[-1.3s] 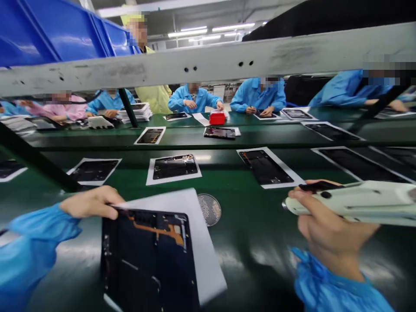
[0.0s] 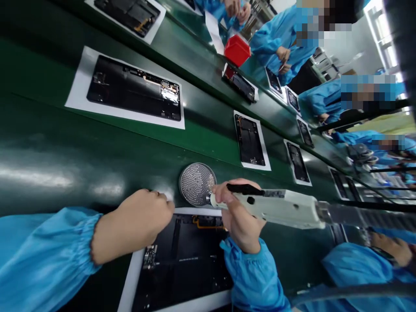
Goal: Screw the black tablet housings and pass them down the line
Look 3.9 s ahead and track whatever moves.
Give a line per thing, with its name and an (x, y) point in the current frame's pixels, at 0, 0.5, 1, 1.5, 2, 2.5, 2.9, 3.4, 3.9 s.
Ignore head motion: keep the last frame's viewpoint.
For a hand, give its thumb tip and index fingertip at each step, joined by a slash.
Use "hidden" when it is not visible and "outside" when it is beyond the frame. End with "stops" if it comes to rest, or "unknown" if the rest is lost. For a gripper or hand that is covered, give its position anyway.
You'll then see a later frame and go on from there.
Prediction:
white electric screwdriver: (276, 207) (274, 204) (343, 246) (325, 244) (306, 236) (306, 237) (332, 225) (307, 216) (323, 226)
black tablet housing on white sheet: (185, 260) (195, 258) (214, 268) (234, 272) (232, 265) (230, 262) (235, 263) (233, 260) (231, 261)
left hand: (152, 214)/(160, 218) (168, 213)/(168, 222) (205, 222)/(204, 224) (219, 222)/(215, 220) (221, 236)/(215, 228) (223, 236)/(217, 228) (225, 233)/(225, 222) stops
right hand: (227, 194)/(234, 185) (229, 196)/(236, 188) (272, 220)/(284, 212) (270, 225)/(279, 217) (259, 224)/(266, 215) (254, 224)/(259, 219) (276, 211)/(286, 206) (260, 207)/(268, 200) (272, 211)/(280, 205)

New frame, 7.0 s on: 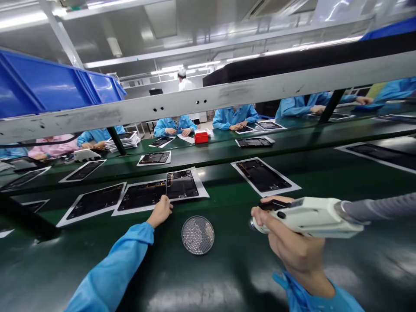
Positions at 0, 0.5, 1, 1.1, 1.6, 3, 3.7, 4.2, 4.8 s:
white electric screwdriver: (311, 218) (356, 233) (303, 242) (263, 228) (217, 212) (220, 233) (228, 245) (227, 246) (222, 251)
black tablet housing on white sheet: (182, 185) (196, 183) (206, 304) (191, 304) outside outside outside outside outside
left hand: (175, 198)/(174, 197) (191, 181)/(191, 182) (185, 283)/(204, 267) (175, 279)/(193, 273) (186, 285)/(189, 291) (198, 275)/(205, 285) (208, 288)/(209, 290) (210, 294)/(210, 293) (208, 295)/(210, 293)
right hand: (261, 209)/(267, 202) (282, 215)/(289, 208) (292, 225)/(301, 221) (246, 219)/(251, 211) (201, 220)/(204, 215) (207, 242)/(203, 231) (207, 255)/(204, 244) (208, 257)/(206, 245) (204, 261)/(201, 251)

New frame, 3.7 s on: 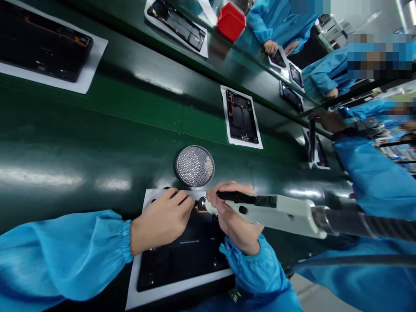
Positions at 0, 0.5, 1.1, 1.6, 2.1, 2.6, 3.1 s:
white electric screwdriver: (273, 213) (264, 209) (263, 217) (263, 157) (258, 153) (271, 157) (267, 212)
left hand: (190, 210)/(187, 209) (190, 215)/(187, 211) stops
right hand: (218, 202)/(220, 191) (215, 201)/(218, 190) (211, 205)/(215, 198) (219, 152)/(227, 146) (218, 152)/(225, 144) (226, 153)/(232, 145) (212, 205)/(216, 192)

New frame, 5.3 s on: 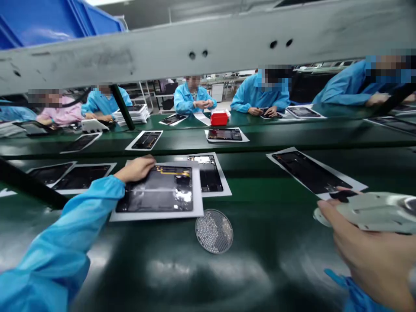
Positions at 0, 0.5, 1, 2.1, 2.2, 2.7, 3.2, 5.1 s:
white electric screwdriver: hidden hidden (340, 200) (266, 210) (246, 204) (242, 206) (240, 208) (265, 279)
black tablet housing on white sheet: (158, 188) (130, 181) stops
black tablet housing on white sheet: (207, 173) (207, 173) (197, 175) outside outside outside outside outside
left hand: (156, 166)/(156, 170) (183, 197)/(181, 196) (179, 173)/(179, 173) (201, 270)/(202, 280) (202, 272)/(205, 281) (205, 286)/(204, 287) (202, 278)/(203, 284) (228, 309)/(222, 302)

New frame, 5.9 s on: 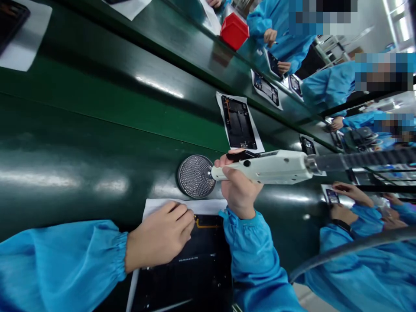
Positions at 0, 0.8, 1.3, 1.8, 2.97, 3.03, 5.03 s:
white electric screwdriver: (270, 168) (262, 166) (303, 223) (270, 237) (266, 237) (266, 238) hidden
black tablet housing on white sheet: (184, 262) (185, 260) (184, 261) (182, 264) (182, 265) (182, 265) (90, 68)
left hand: (192, 234)/(193, 222) (189, 235)/(194, 220) (191, 230)/(189, 222) (191, 230)/(188, 224) (192, 231)/(187, 227) (192, 231)/(187, 228) (155, 122)/(153, 116)
right hand: (224, 166)/(232, 152) (219, 164)/(225, 155) (239, 210)/(247, 191) (217, 228)/(219, 211) (214, 226)/(216, 210) (214, 227)/(215, 211) unknown

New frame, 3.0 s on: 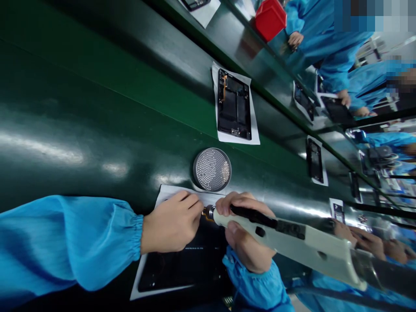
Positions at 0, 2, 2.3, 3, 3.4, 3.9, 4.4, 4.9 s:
white electric screwdriver: (292, 241) hidden hidden outside outside (302, 177) (294, 175) (361, 205)
black tablet housing on white sheet: (186, 251) (119, 33) stops
black tablet housing on white sheet: (234, 105) (234, 105) (241, 90) (247, 189) (253, 285) (199, 247) (196, 244) (196, 252)
left hand: (200, 221)/(194, 218) (173, 107)/(172, 100) (187, 115)/(180, 110) unknown

